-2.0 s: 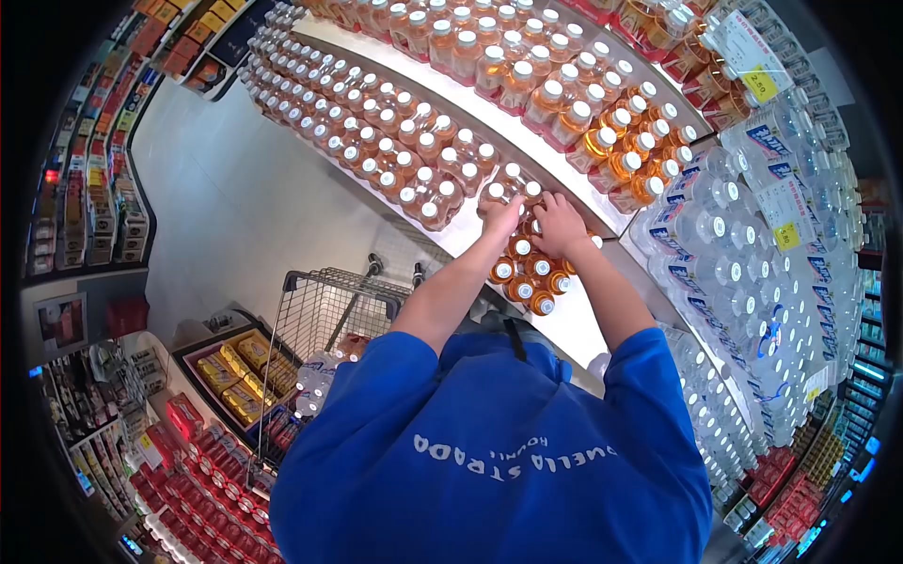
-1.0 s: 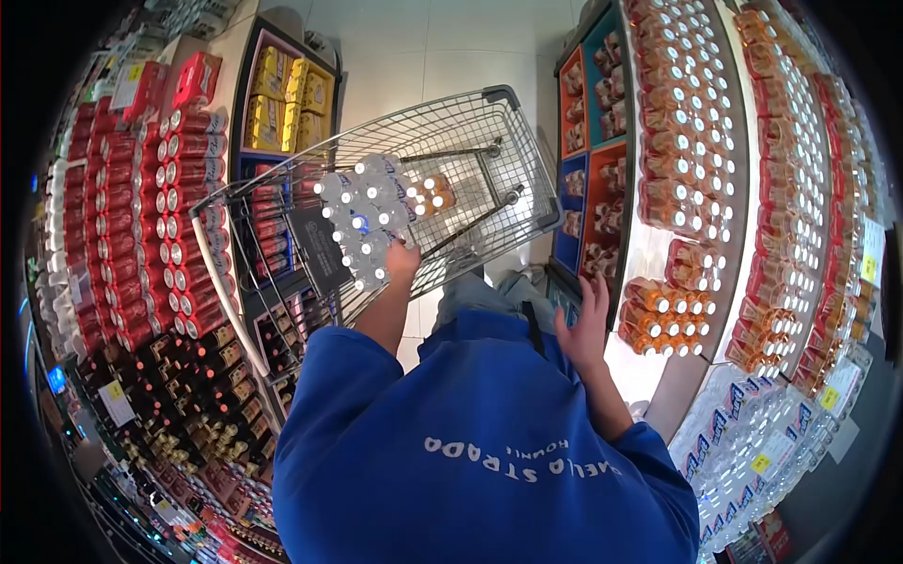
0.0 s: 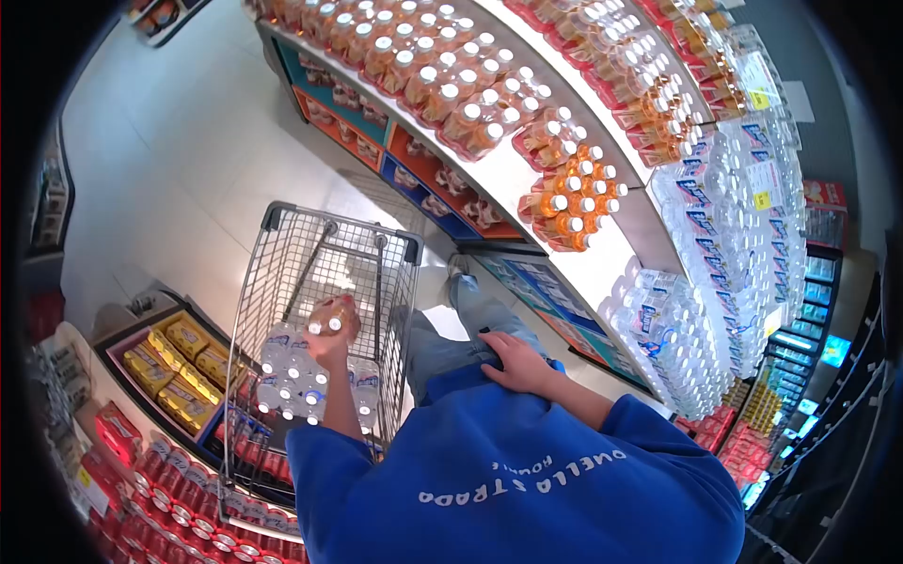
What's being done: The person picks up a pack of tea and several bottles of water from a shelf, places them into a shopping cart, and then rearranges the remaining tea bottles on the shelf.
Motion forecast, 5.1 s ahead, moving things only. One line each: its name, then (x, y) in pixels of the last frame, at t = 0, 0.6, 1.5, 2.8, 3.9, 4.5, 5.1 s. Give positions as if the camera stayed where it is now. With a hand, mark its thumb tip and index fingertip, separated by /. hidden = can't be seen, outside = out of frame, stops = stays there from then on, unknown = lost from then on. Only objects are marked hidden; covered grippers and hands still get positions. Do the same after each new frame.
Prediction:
metal shopping cart: (322, 338) (322, 338) (322, 338) (316, 377) (387, 406) (449, 414) (480, 438)
red-wrapped pack of tea bottles: (333, 319) (436, 248) (510, 160) (519, 173) stops
left hand: (343, 326)/(307, 324) (454, 258)/(404, 262) (528, 154)/(482, 170) (404, 425)/(390, 426) (462, 484)/(447, 492) (511, 488)/(494, 496) (543, 498)/(522, 508)
right hand: (486, 368)/(482, 337) (496, 277)/(468, 266) (558, 173)/(531, 169) (425, 369)/(402, 359) (491, 440)/(495, 406) (542, 451)/(541, 422) (566, 450)/(565, 430)

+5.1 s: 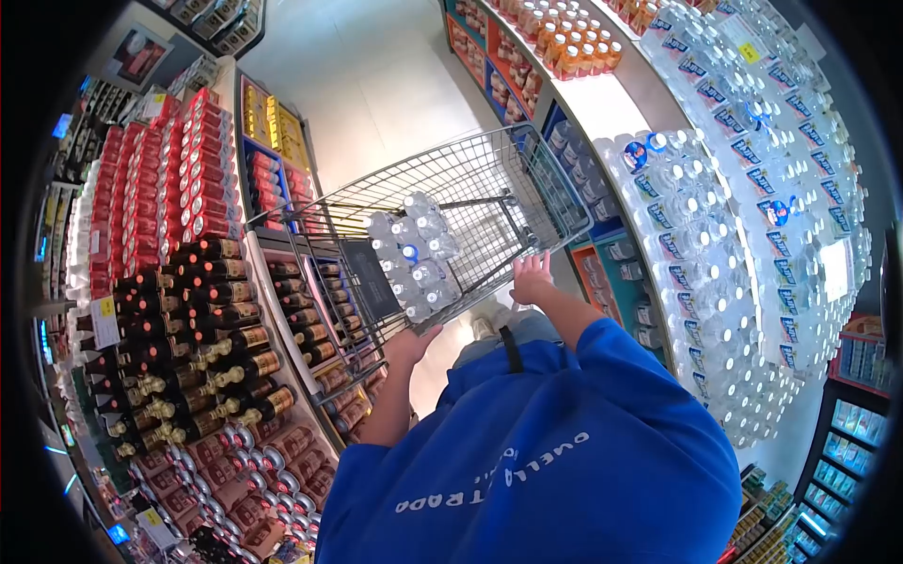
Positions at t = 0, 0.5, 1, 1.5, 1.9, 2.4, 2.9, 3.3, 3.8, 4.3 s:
metal shopping cart: (430, 240) (435, 242) (422, 221) (415, 189) (409, 181) (407, 170) stops
clear water bottle: (442, 247) (442, 247) (442, 247) (427, 215) (423, 211) (414, 160) (561, 41) (625, 64) (623, 70) (628, 74)
left hand: (441, 329)/(411, 348) (451, 328)/(424, 352) (461, 293)/(442, 319) (431, 204)/(414, 203) (419, 200)/(411, 197) (413, 119)/(412, 110) (434, 109)/(430, 115) (474, 169)/(467, 181) (460, 184)/(460, 193) (421, 211)/(423, 218)
right hand: (510, 292)/(520, 260) (518, 287)/(522, 259) (516, 231)/(514, 208) (500, 192)/(496, 175) (488, 186)/(486, 165) (433, 157)/(402, 124) (543, 31)/(567, 24) (608, 61)/(632, 64) (609, 73)/(637, 72) (607, 81)/(625, 91)

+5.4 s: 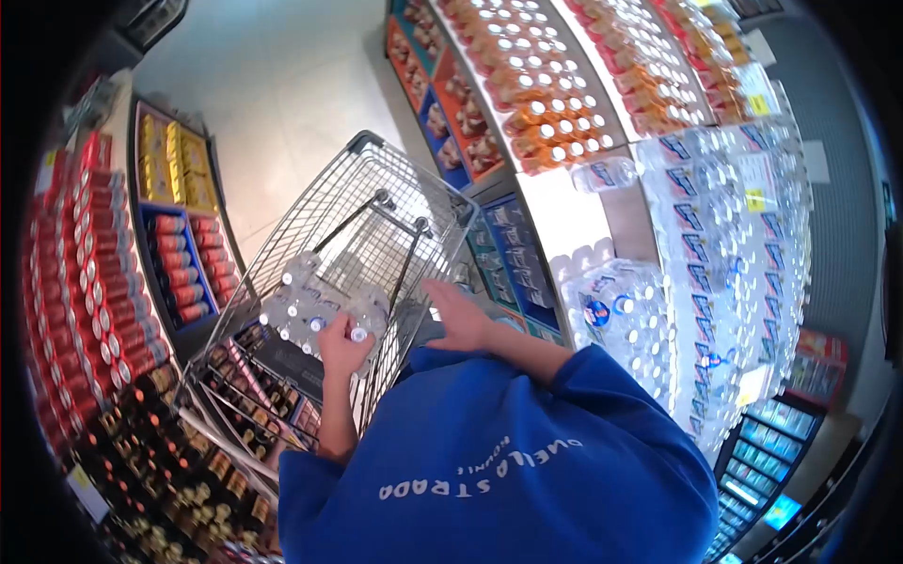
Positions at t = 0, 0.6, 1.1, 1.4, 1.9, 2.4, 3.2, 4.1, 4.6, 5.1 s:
clear water bottle: (365, 316) (545, 256) (617, 221) (628, 213) (619, 199) stops
clear water bottle: (299, 269) (299, 269) (299, 269) (299, 269) (299, 269) (299, 269) (319, 277) (518, 264) (589, 227) (608, 235)
left hand: (370, 334)/(352, 332) (567, 268)/(560, 249) (621, 227)/(624, 211) (638, 230)/(641, 206) (469, 250)/(467, 242) (331, 317)/(324, 320) (323, 285)/(313, 280) (535, 267)/(548, 239) (583, 215)/(576, 230) (613, 238)/(601, 236)
right hand: (430, 337)/(425, 281) (521, 267)/(546, 229) (599, 231)/(619, 221) (605, 218)/(622, 214) (601, 209)/(624, 207) (520, 219)/(547, 205) (445, 315)/(442, 277) (495, 302)/(513, 247) (592, 238)/(613, 228) (607, 242)/(631, 237)

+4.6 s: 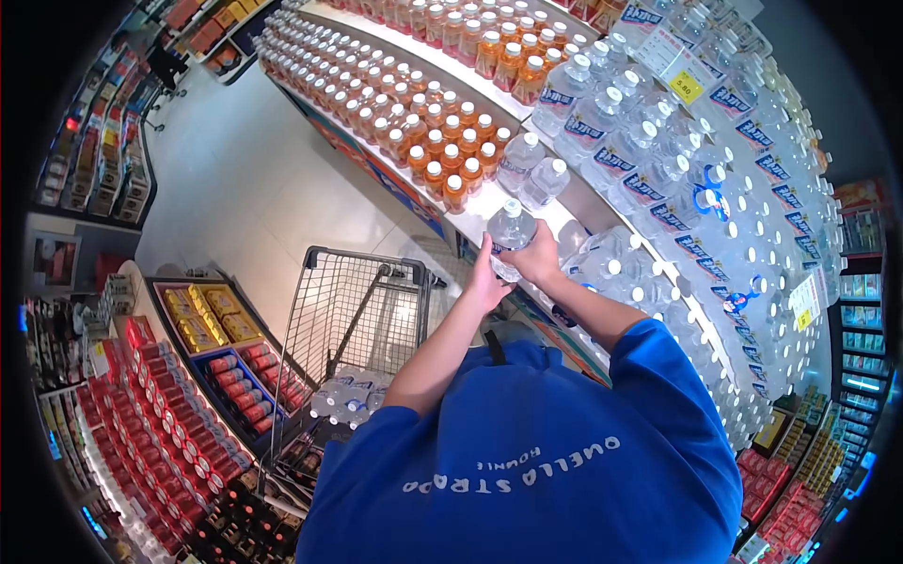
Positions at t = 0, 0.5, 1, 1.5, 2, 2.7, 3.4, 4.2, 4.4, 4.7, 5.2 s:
clear water bottle: (509, 237) (549, 226) (573, 206) stops
clear water bottle: hidden hidden hidden hidden (403, 409) (399, 401) (389, 388) (474, 223) (478, 213) (487, 202) (497, 181)
left hand: (485, 235)/(504, 244) (548, 230)/(546, 230) (574, 203)/(565, 203) (425, 273)/(431, 269) (391, 415)/(381, 424) (399, 399)/(396, 405) (362, 414)/(355, 398) (451, 226)/(459, 224) (484, 211)/(468, 211) (500, 202)/(479, 197) (508, 178)/(494, 175)
right hand: (502, 253)/(529, 225) (543, 238)/(573, 215) (568, 214)/(597, 208) (542, 240)/(547, 241) (413, 355)/(421, 334) (405, 380)/(409, 363) (391, 410)/(362, 374) (455, 243)/(484, 216) (467, 226)/(493, 205) (479, 209)/(503, 193) (482, 201)/(494, 191)

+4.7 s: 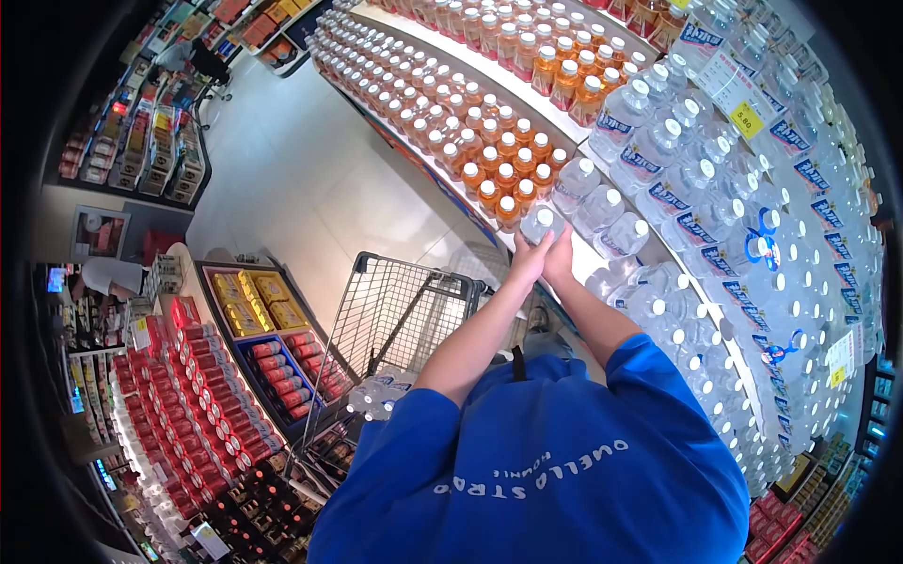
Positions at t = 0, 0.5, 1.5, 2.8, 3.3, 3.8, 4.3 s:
clear water bottle: (539, 226) (551, 202) stops
clear water bottle: hidden hidden (418, 408) (404, 364) (482, 305) (550, 258) (574, 243)
left hand: (550, 230)/(531, 221) (561, 205)/(547, 198) (422, 413)/(412, 420) (368, 392)/(352, 370) (473, 346)/(461, 316) (537, 288)/(538, 265) (569, 268)/(570, 252)
right hand: (530, 234)/(555, 219) (534, 223)/(548, 213) (469, 346)/(481, 328) (402, 394)/(397, 349) (466, 310)/(473, 285) (535, 283)/(569, 247) (555, 259)/(587, 240)

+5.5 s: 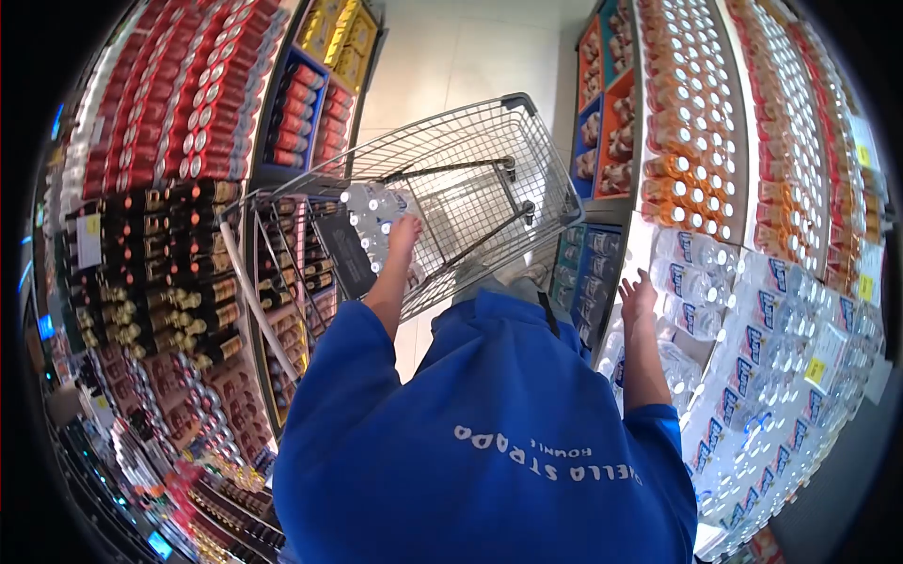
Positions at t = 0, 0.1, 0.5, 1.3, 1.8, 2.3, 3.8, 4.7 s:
clear water bottle: (397, 203) (397, 203) (385, 206) (421, 203) (526, 257) (627, 275) (698, 325) (661, 307)
left hand: (414, 218)/(419, 218) (395, 237)/(396, 239) (387, 220)/(372, 219) (411, 213)/(410, 202) (506, 237)/(520, 203) (583, 306)/(599, 250) (673, 311)/(667, 311) (395, 278)/(385, 275)
right hand: (639, 269)/(640, 273) (607, 265)/(615, 268) (534, 288)/(556, 276) (501, 289)/(522, 258) (505, 270)/(540, 231) (640, 267)/(641, 252) (670, 316)/(682, 326) (522, 283)/(528, 276)

